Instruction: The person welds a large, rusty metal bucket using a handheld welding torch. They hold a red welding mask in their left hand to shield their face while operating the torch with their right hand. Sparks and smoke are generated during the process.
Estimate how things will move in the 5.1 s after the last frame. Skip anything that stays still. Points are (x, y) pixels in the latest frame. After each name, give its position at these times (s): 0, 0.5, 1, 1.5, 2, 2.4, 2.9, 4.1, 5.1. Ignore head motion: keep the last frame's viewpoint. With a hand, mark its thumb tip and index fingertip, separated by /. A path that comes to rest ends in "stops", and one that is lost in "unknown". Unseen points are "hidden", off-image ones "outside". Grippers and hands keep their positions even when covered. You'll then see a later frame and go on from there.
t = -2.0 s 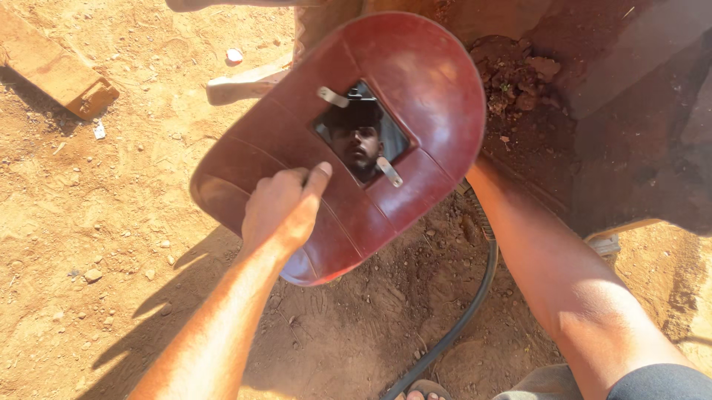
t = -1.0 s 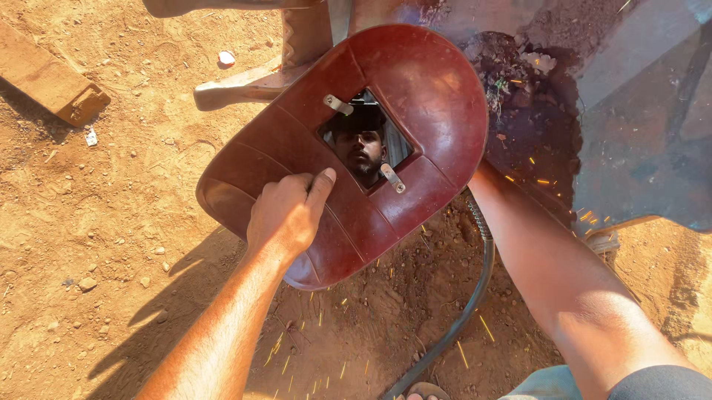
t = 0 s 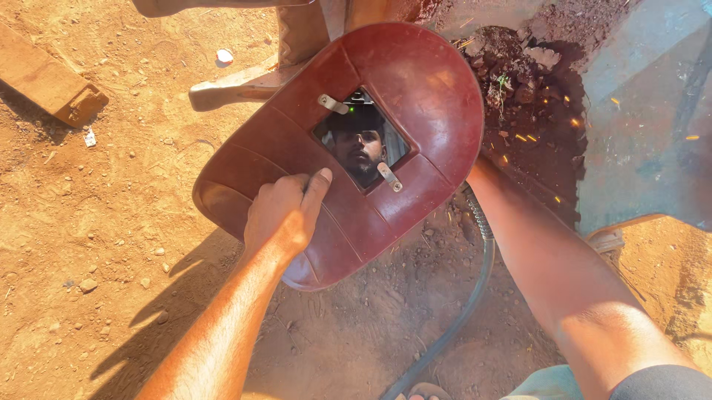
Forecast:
red welding mask: (338, 157) (338, 155) (336, 156) (335, 156) (336, 154) (293, 119) (155, 99) (273, 134) (330, 156)
welding torch with black cable: hidden hidden hidden hidden hidden hidden (441, 147) (431, 159) (468, 198)
left hand: (326, 171)/(316, 200) (326, 170)/(315, 198) (324, 170)/(314, 202) (323, 170)/(314, 200) (324, 168)/(313, 204) (277, 143)/(279, 186) (168, 117)/(200, 151) (265, 149)/(266, 176) (320, 169)/(307, 203)

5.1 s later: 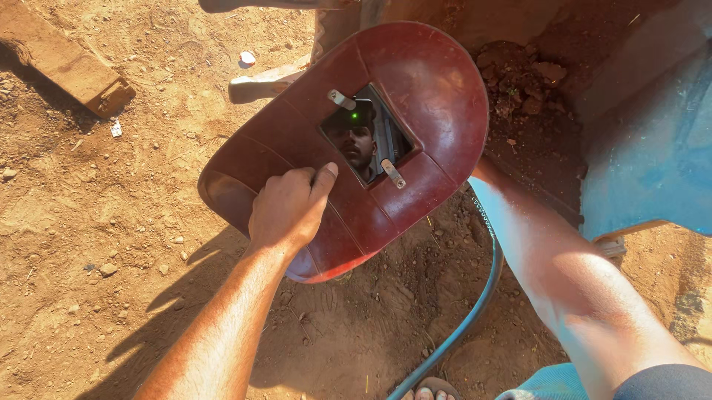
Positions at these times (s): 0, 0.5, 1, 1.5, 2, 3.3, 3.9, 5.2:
red welding mask: (343, 152) (342, 151) (343, 151) (338, 156) (335, 159) (333, 164) (333, 160) (176, 123)
welding torch with black cable: (475, 200) (474, 199) (470, 193) (467, 191) (466, 189) (463, 184) (463, 187) (423, 152)
left hand: (333, 165)/(318, 198) (332, 164)/(317, 198) (331, 164)/(318, 203) (329, 167)/(315, 200) (328, 169)/(311, 206) (327, 170)/(311, 205) (326, 166)/(313, 198) (182, 132)/(207, 176)
right hand: (415, 122)/(410, 113) (414, 122)/(408, 112) (415, 122)/(408, 113) (412, 123)/(405, 114) (411, 124)/(402, 116) (410, 123)/(400, 117) (410, 126)/(400, 120) (406, 136)/(401, 140)

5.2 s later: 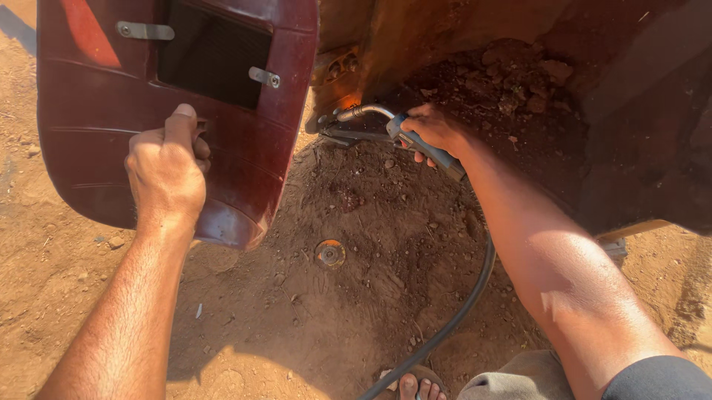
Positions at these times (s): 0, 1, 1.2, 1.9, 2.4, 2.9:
red welding mask: (178, 100) (250, 108) (311, 132) (340, 150) (341, 150) (332, 147)
welding torch with black cable: (423, 144) (438, 142) (455, 162) (478, 194) (479, 194) (472, 184)
left hand: (182, 108)/(205, 151) (247, 119)/(255, 153) (299, 141)/(297, 171) (328, 159)/(314, 193) (328, 158)/(314, 193) (323, 156)/(309, 192)
right hand: (406, 127)/(402, 132) (422, 121)/(420, 123) (418, 118)/(415, 117) (434, 117)/(423, 102) (443, 120)/(433, 101) (430, 110)/(420, 90)

